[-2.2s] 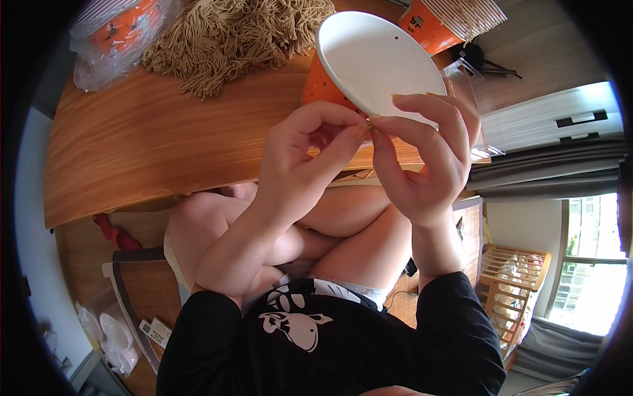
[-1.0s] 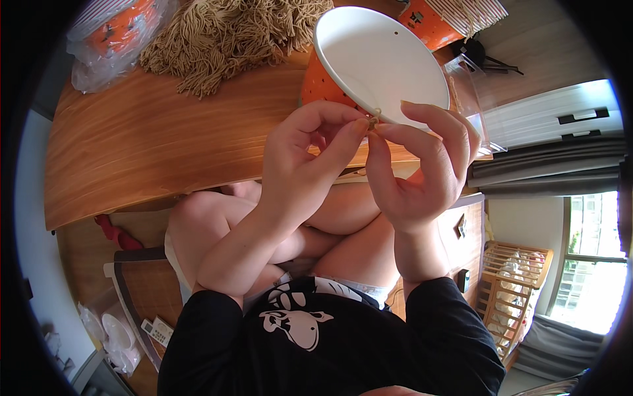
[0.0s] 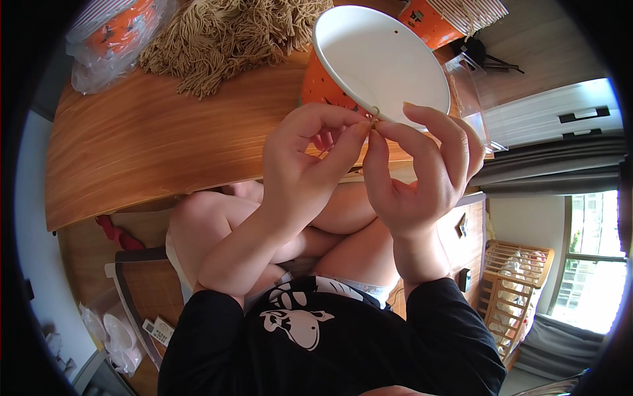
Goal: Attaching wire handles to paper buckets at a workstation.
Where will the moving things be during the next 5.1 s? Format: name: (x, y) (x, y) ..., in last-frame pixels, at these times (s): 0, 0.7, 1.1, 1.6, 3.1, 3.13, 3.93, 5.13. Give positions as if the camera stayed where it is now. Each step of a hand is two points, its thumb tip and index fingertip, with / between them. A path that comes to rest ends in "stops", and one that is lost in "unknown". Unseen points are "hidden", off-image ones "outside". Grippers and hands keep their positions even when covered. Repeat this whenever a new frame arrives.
tan twine handle: (374, 121) (374, 122) (377, 122) (376, 121) (380, 121) (380, 121) (367, 136) (365, 133)
left hand: (360, 132)/(359, 123) (356, 130)/(357, 122) (358, 132)/(359, 125) (357, 130)/(360, 121) (348, 122)/(358, 114) (349, 122)/(358, 114) (356, 141)/(361, 132) (346, 145)/(355, 129)
right hand: (377, 135)/(386, 128) (383, 135)/(386, 127) (384, 136)/(389, 127) (385, 135)/(388, 125) (392, 138)/(396, 126) (391, 139)/(395, 127) (369, 150)/(376, 142) (360, 147)/(366, 141)

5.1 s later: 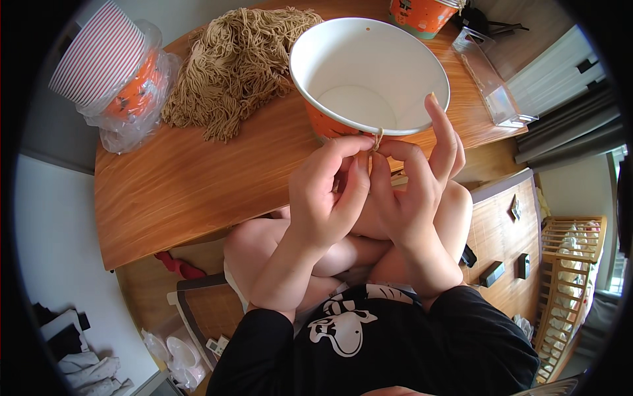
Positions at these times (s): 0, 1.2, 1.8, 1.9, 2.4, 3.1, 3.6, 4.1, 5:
orange paper bucket: (368, 83) (363, 78) (378, 81) (381, 80) (393, 84) (392, 84) (390, 92) (394, 93) (383, 82)
tan twine handle: (377, 144) (376, 138) (382, 141) (382, 141) (383, 143) (388, 148) (386, 151) (381, 145) (355, 210)
left hand: (361, 160)/(366, 143) (360, 155)/(366, 137) (372, 149)/(373, 139) (372, 147)/(375, 139) (371, 151)/(379, 140) (368, 158)/(379, 145) (376, 159)/(380, 150) (369, 151)/(376, 145) (366, 268)/(344, 232)
right hand: (377, 158)/(380, 151) (376, 156)/(379, 147) (382, 164)/(382, 155) (382, 160)/(383, 154) (387, 160)/(389, 151) (389, 161)/(393, 153) (384, 168)/(390, 165) (380, 166)/(381, 161) (346, 175)/(332, 151)

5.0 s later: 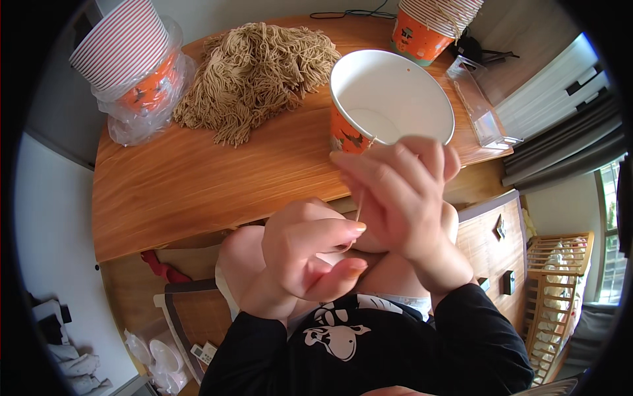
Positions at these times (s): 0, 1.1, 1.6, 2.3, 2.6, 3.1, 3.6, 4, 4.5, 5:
orange paper bucket: (390, 105) (379, 112) (375, 113) (371, 111) stops
tan twine handle: (359, 208) (384, 132) (387, 146) (395, 125) (338, 181) (325, 149) (323, 151) (327, 157) (349, 177) (402, 146)
left hand: (367, 258)/(352, 224) (362, 152)/(361, 149) (351, 160)/(360, 159) (322, 133)/(324, 124) (311, 129)/(312, 117) (257, 143)/(299, 117) (248, 138)/(297, 142) (340, 166)/(329, 167) (358, 195)/(363, 181) (302, 358)/outside
right hand: (350, 181)/(342, 158) (432, 92)/(393, 117) (444, 109)/(407, 136) (482, 134)/(444, 103) (489, 147)/(450, 107) (430, 210)/(436, 214) (365, 223)/(369, 219) (322, 233)/(326, 204) (367, 237)/(371, 230) (457, 165)/(448, 164)

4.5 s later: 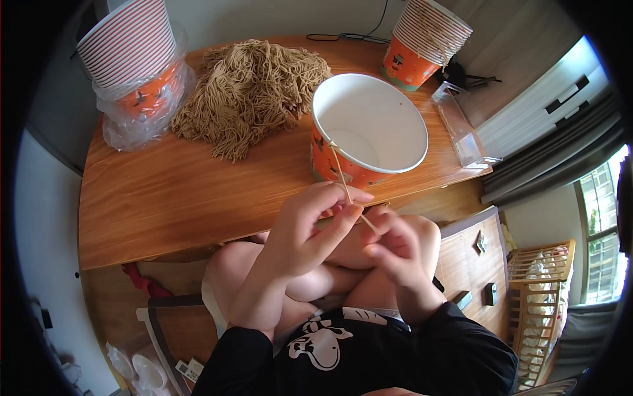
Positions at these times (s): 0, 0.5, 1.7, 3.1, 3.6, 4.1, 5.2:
orange paper bucket: (367, 131) (367, 131) (326, 148) (350, 149) (345, 148) stops
tan twine handle: (348, 195) (394, 168) (262, 210) (387, 179) (429, 228) (426, 174) (390, 133)
left hand: (357, 212)/(362, 199) (313, 360)/(294, 395) (258, 163)/(247, 146) (406, 294)/(410, 279) (373, 254)/(368, 250) (380, 241)/(391, 219) (346, 223)/(343, 216)
right hand: (364, 251)/(367, 244) (444, 185)/(436, 185) (380, 202)/(393, 160) (324, 203)/(342, 183) (400, 213)/(442, 165) (451, 221)/(439, 225) (414, 203)/(422, 188)

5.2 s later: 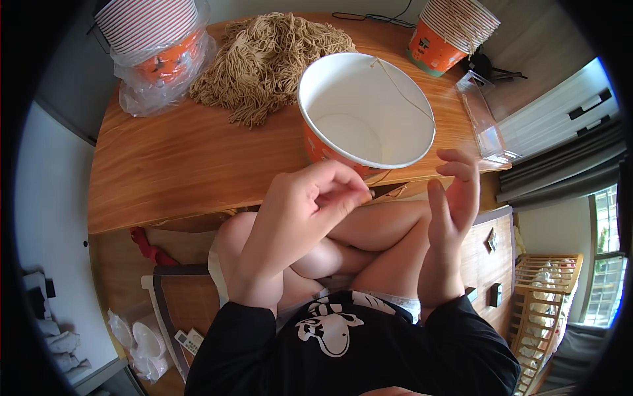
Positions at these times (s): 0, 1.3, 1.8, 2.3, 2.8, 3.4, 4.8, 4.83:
tan twine handle: (413, 105) (398, 89) (395, 82) (400, 90) (414, 102) (417, 106) (418, 97) (417, 97)
left hand: (361, 195)/(359, 188) (363, 178)/(348, 174) (366, 174)/(345, 169) (360, 178)/(354, 173) (356, 173)/(362, 172) (356, 175)/(356, 170) (357, 168)/(358, 157) (357, 168)/(358, 157)
right hand: (432, 182)/(441, 167) (388, 160)/(382, 149) (374, 154)/(367, 153) (390, 171)/(389, 160) (367, 200)/(374, 187) (369, 201)/(379, 193) (374, 179)/(379, 166) (372, 179)/(376, 166)

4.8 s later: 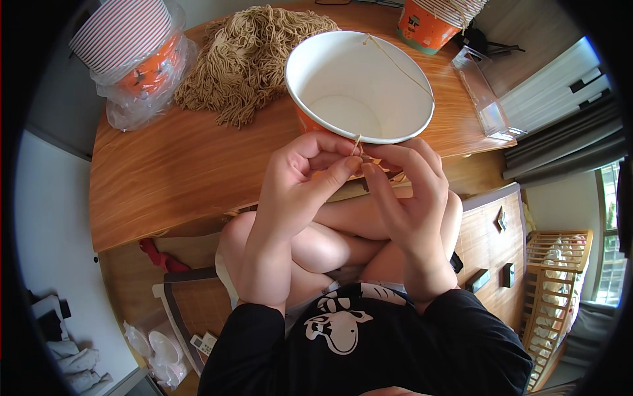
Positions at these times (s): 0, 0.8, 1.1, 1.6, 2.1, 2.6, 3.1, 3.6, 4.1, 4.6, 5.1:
left hand: (351, 159)/(351, 148) (352, 160)/(351, 151) (350, 162)/(349, 152) (343, 165)/(345, 150) (348, 172)/(351, 161) (348, 166)/(347, 157) (344, 159)/(346, 151) (344, 166)/(352, 152) (350, 159)/(349, 152) stops
right hand: (368, 169)/(372, 156) (367, 165)/(369, 160) (362, 166)/(361, 157) (353, 173)/(352, 162) (356, 176)/(357, 167) (364, 172)/(368, 165) (367, 172)/(361, 159) (360, 179)/(358, 168) (367, 173)/(363, 162) (365, 158)/(356, 138) (374, 158)/(367, 143)

